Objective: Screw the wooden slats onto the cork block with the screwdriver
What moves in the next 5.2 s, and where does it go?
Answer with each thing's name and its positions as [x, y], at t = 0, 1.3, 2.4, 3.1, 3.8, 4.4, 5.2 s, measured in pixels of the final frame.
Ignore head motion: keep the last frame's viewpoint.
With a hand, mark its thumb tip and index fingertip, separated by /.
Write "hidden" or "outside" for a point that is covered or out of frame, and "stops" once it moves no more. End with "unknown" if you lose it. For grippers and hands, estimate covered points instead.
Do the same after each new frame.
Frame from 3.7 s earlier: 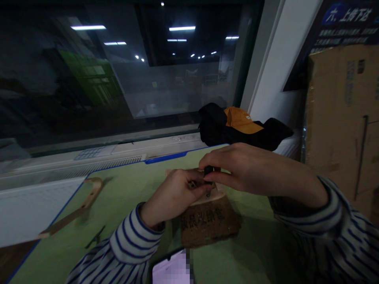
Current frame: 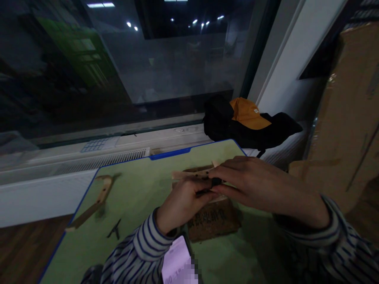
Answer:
small black screwdriver: [216, 182] [214, 182] [217, 184] [214, 187] [216, 186] [215, 184] [208, 187]
right hand: [216, 188]/[209, 180] [216, 191]/[203, 175] [221, 188]/[211, 182] [221, 189]/[210, 186] [225, 188]/[214, 185] [220, 188]/[208, 179] [219, 190]/[204, 184]

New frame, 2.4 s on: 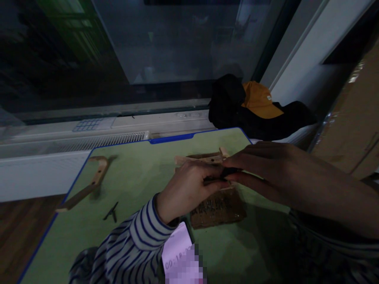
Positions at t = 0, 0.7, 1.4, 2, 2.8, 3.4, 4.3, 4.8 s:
small black screwdriver: [227, 172] [225, 174] [226, 174] [225, 171] [217, 174] [220, 175] [220, 177] hidden
right hand: [235, 176]/[223, 169] [236, 177]/[222, 173] [238, 177]/[226, 172] [234, 176]/[220, 165] [232, 179]/[215, 171] [234, 177]/[226, 175] [232, 178]/[225, 176] [231, 178]/[221, 174]

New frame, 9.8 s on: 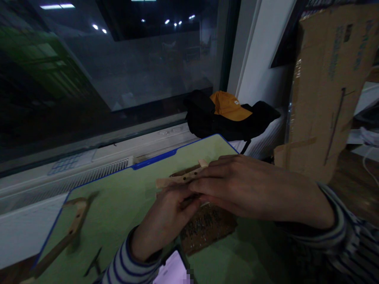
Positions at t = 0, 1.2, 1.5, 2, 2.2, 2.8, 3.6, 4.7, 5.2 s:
left hand: [202, 198]/[210, 197] [202, 200]/[208, 202] [204, 198]/[208, 197] [205, 197]/[211, 199] [204, 198]/[211, 199] [203, 198]/[206, 203] [201, 198]/[208, 201] [206, 196]/[209, 205] [206, 196]/[209, 198]
right hand: [205, 197]/[193, 193] [204, 196]/[202, 191] [203, 195]/[202, 189] [203, 194]/[202, 189] [203, 195]/[202, 188] [205, 195]/[201, 191] [204, 197]/[196, 190] [204, 196]/[201, 190] [203, 196]/[200, 188]

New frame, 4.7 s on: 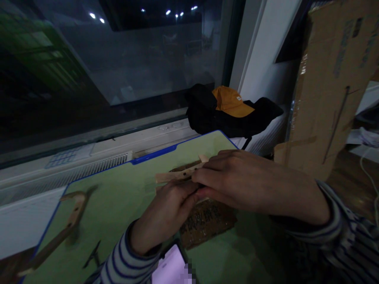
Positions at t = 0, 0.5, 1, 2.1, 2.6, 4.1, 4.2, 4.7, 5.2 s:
right hand: [202, 191]/[199, 185] [200, 191]/[198, 183] [201, 190]/[198, 184] [200, 190]/[196, 184] [200, 191]/[195, 184] [202, 190]/[189, 184] [203, 190]/[194, 185] [200, 189]/[197, 185] [202, 189]/[199, 187]

